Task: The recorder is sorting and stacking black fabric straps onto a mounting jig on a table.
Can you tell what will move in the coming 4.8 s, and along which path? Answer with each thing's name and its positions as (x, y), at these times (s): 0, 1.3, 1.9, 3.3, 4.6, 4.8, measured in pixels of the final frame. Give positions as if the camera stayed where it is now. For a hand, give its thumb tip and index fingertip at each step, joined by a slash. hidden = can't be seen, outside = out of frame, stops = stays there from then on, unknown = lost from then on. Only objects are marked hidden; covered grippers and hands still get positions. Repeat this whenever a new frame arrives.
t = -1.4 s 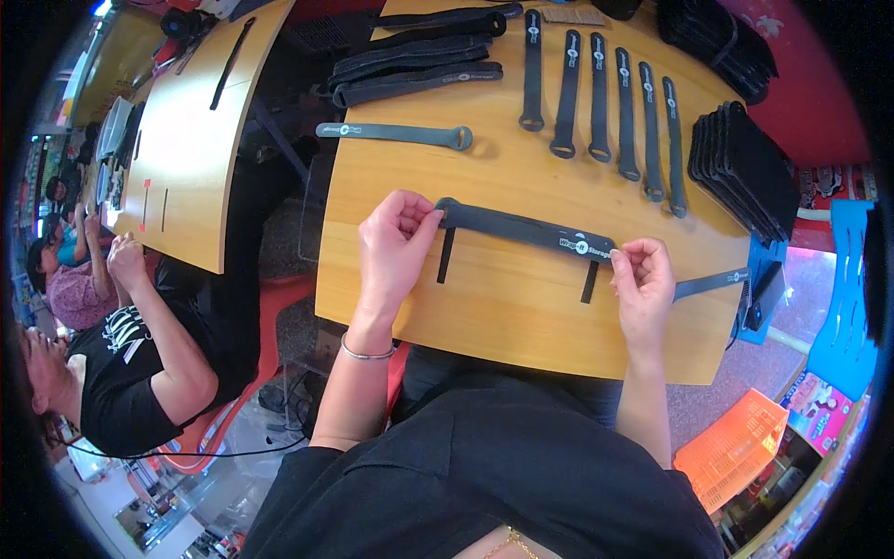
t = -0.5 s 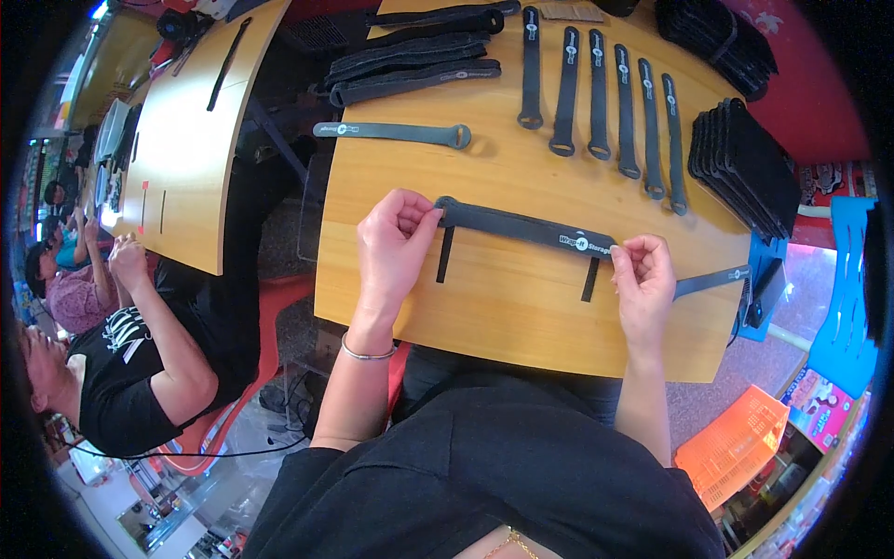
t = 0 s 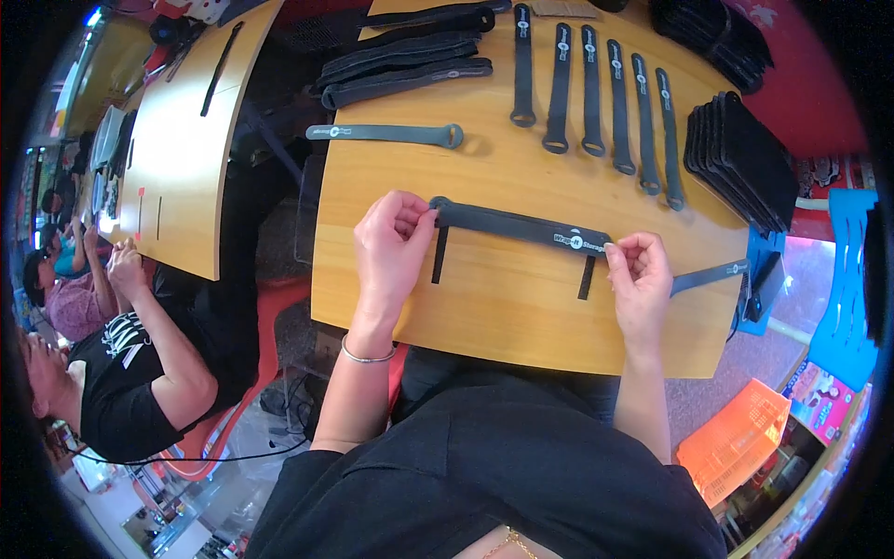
left hand: (433, 210)/(426, 207) (434, 212)/(427, 207) (558, 287)/(553, 227) unknown

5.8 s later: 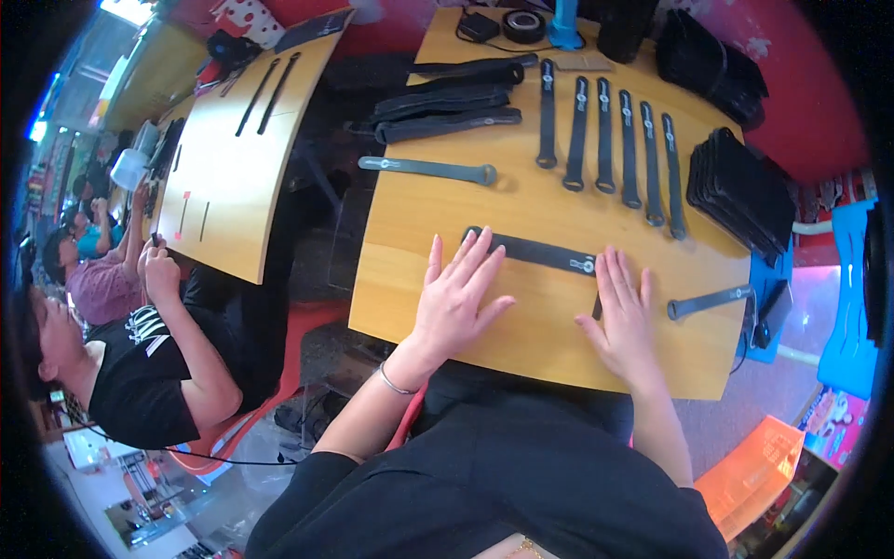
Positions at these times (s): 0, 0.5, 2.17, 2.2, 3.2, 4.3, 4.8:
black fabric strap with white logo: (427, 169) (413, 168) (541, 269) stops
left hand: (508, 292)/(496, 243) (485, 180)/(503, 164) (462, 253)/(466, 243) (462, 252)/(466, 243) (459, 243)/(460, 238) stops
right hand: (585, 313)/(606, 254) (595, 300)/(597, 272) (624, 281)/(630, 275) (623, 280)/(629, 275) (622, 278)/(634, 260) (619, 275)/(634, 258) (614, 277)/(631, 259)

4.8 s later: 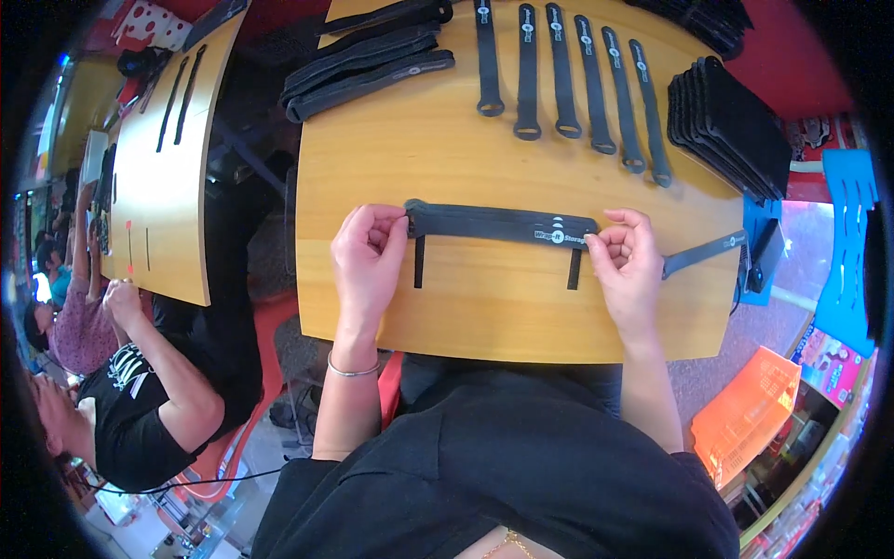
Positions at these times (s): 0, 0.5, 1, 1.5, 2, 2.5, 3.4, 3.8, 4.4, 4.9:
black fabric strap with white logo: (701, 253) (701, 253) (701, 253) (701, 253) (701, 253) (701, 253) (702, 255) (672, 279) (529, 322) (510, 271)
left hand: (403, 217)/(402, 213) (404, 217)/(402, 213) (403, 218)/(402, 214) (403, 218)/(401, 214) (405, 216)/(400, 213) (506, 268)/(505, 211) (503, 273)/(515, 230) (539, 304)/(544, 259) (468, 301)/(467, 288) (416, 264)/(424, 243)
right hand: (592, 235)/(610, 213) (591, 233)/(610, 211) (589, 233)/(610, 212) (588, 232)/(610, 212) (590, 231)/(607, 212) (534, 277)/(550, 217) (687, 257)/(694, 229) (654, 266)/(656, 254) (607, 321)/(602, 303) (611, 273)/(603, 260)

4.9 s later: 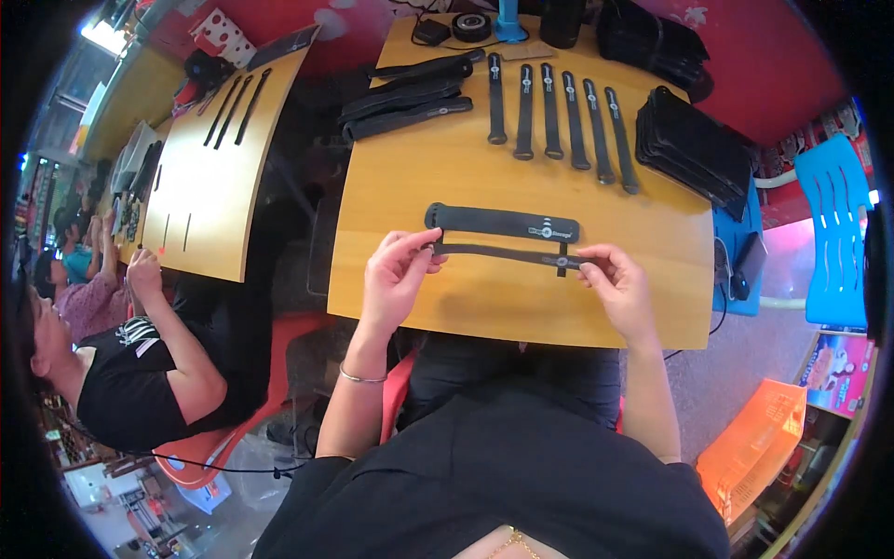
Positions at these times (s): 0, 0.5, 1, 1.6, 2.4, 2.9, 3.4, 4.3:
black fabric strap with white logo: (507, 253) (500, 236) (502, 236) (500, 237) (496, 238) (459, 238) (505, 261) hidden
left hand: (434, 250)/(442, 233) (424, 235)/(426, 220) (428, 231)/(424, 228) (434, 237)/(424, 219) (437, 238)/(433, 232) (453, 257)/(454, 255) (498, 309)/(499, 307) (546, 389)/(570, 382)
right hand: (591, 263)/(583, 252) (585, 247)/(583, 236) (580, 245)/(585, 236) (580, 245)/(582, 232) (451, 219)/(450, 211) (450, 218)/(454, 210) (447, 216)/(452, 207) (443, 212)/(445, 206)

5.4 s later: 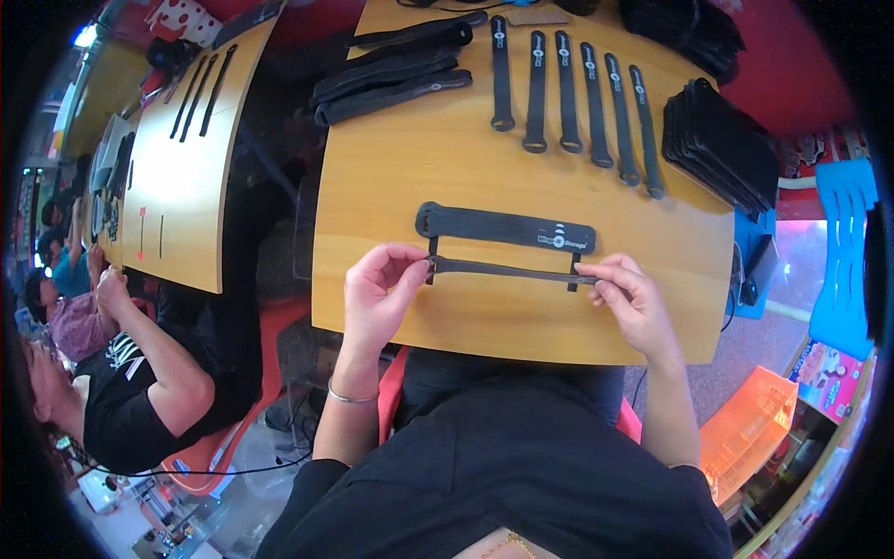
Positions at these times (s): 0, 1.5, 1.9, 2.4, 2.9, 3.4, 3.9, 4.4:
black fabric strap with white logo: (507, 271) (497, 226) (500, 230) (500, 223) (505, 223) stops
left hand: (425, 260)/(424, 252) (422, 226)/(416, 227) unknown
right hand: (598, 285)/(585, 269) (593, 249)/(600, 242) stops

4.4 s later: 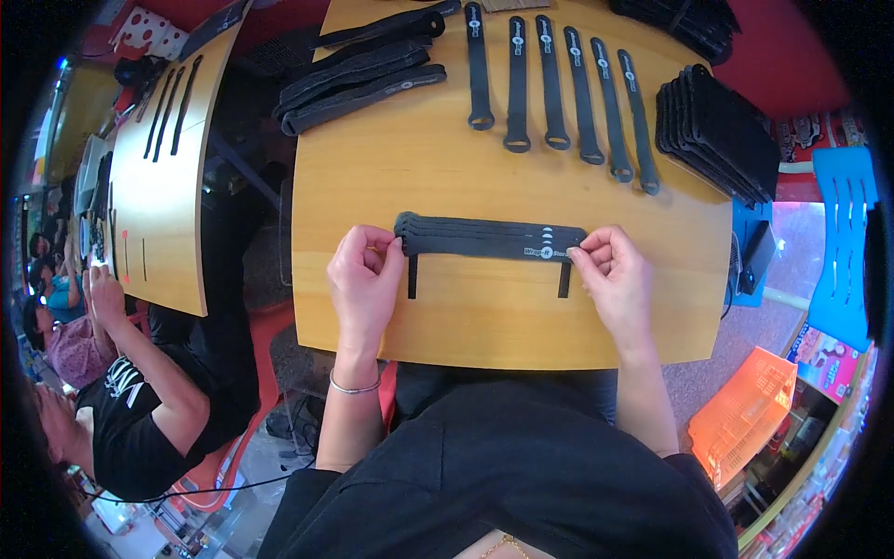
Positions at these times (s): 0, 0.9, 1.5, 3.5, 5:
black fabric strap with white logo: (478, 66) (478, 66) (478, 66) (449, 157) (494, 261)
left hand: (398, 240)/(391, 242) (499, 291)/(493, 238) (503, 312)/(506, 272) (432, 301)/(428, 285) (405, 270)/(408, 256)
right hand: (577, 248)/(590, 246) (564, 273)/(566, 259) (551, 274)/(547, 245) (469, 373)/(461, 373) (595, 277)/(587, 260)

